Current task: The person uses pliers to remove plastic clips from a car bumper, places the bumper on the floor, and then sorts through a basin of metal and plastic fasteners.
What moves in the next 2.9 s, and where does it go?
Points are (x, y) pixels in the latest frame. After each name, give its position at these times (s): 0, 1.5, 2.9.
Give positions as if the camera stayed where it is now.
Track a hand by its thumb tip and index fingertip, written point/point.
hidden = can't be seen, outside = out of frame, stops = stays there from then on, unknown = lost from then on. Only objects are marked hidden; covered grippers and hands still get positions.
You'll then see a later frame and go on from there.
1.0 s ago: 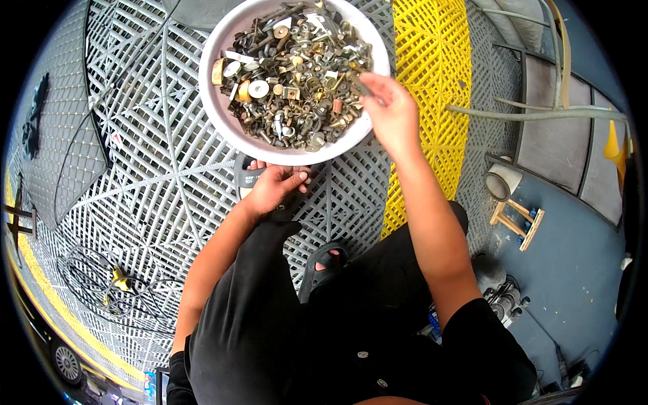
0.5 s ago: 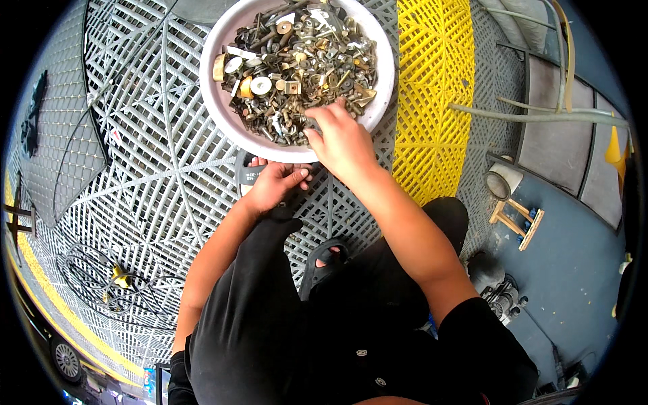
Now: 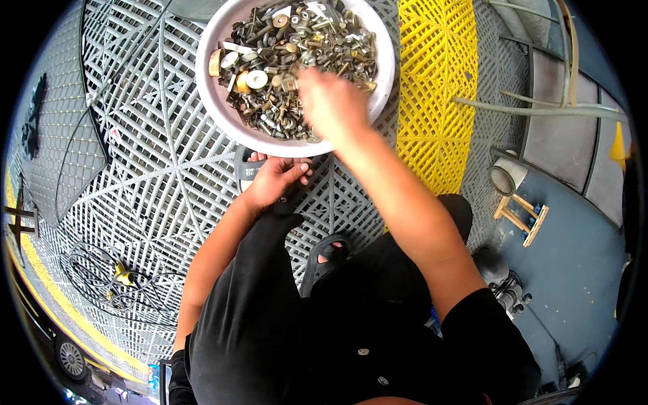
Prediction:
small metal screw: hidden (295, 75) (447, 170)
left hand: (304, 167)/(309, 166) (306, 166)/(311, 165) (371, 360)/(400, 359)
right hand: (303, 84)/(310, 79) (300, 84)/(303, 80) (455, 177)/(450, 174)

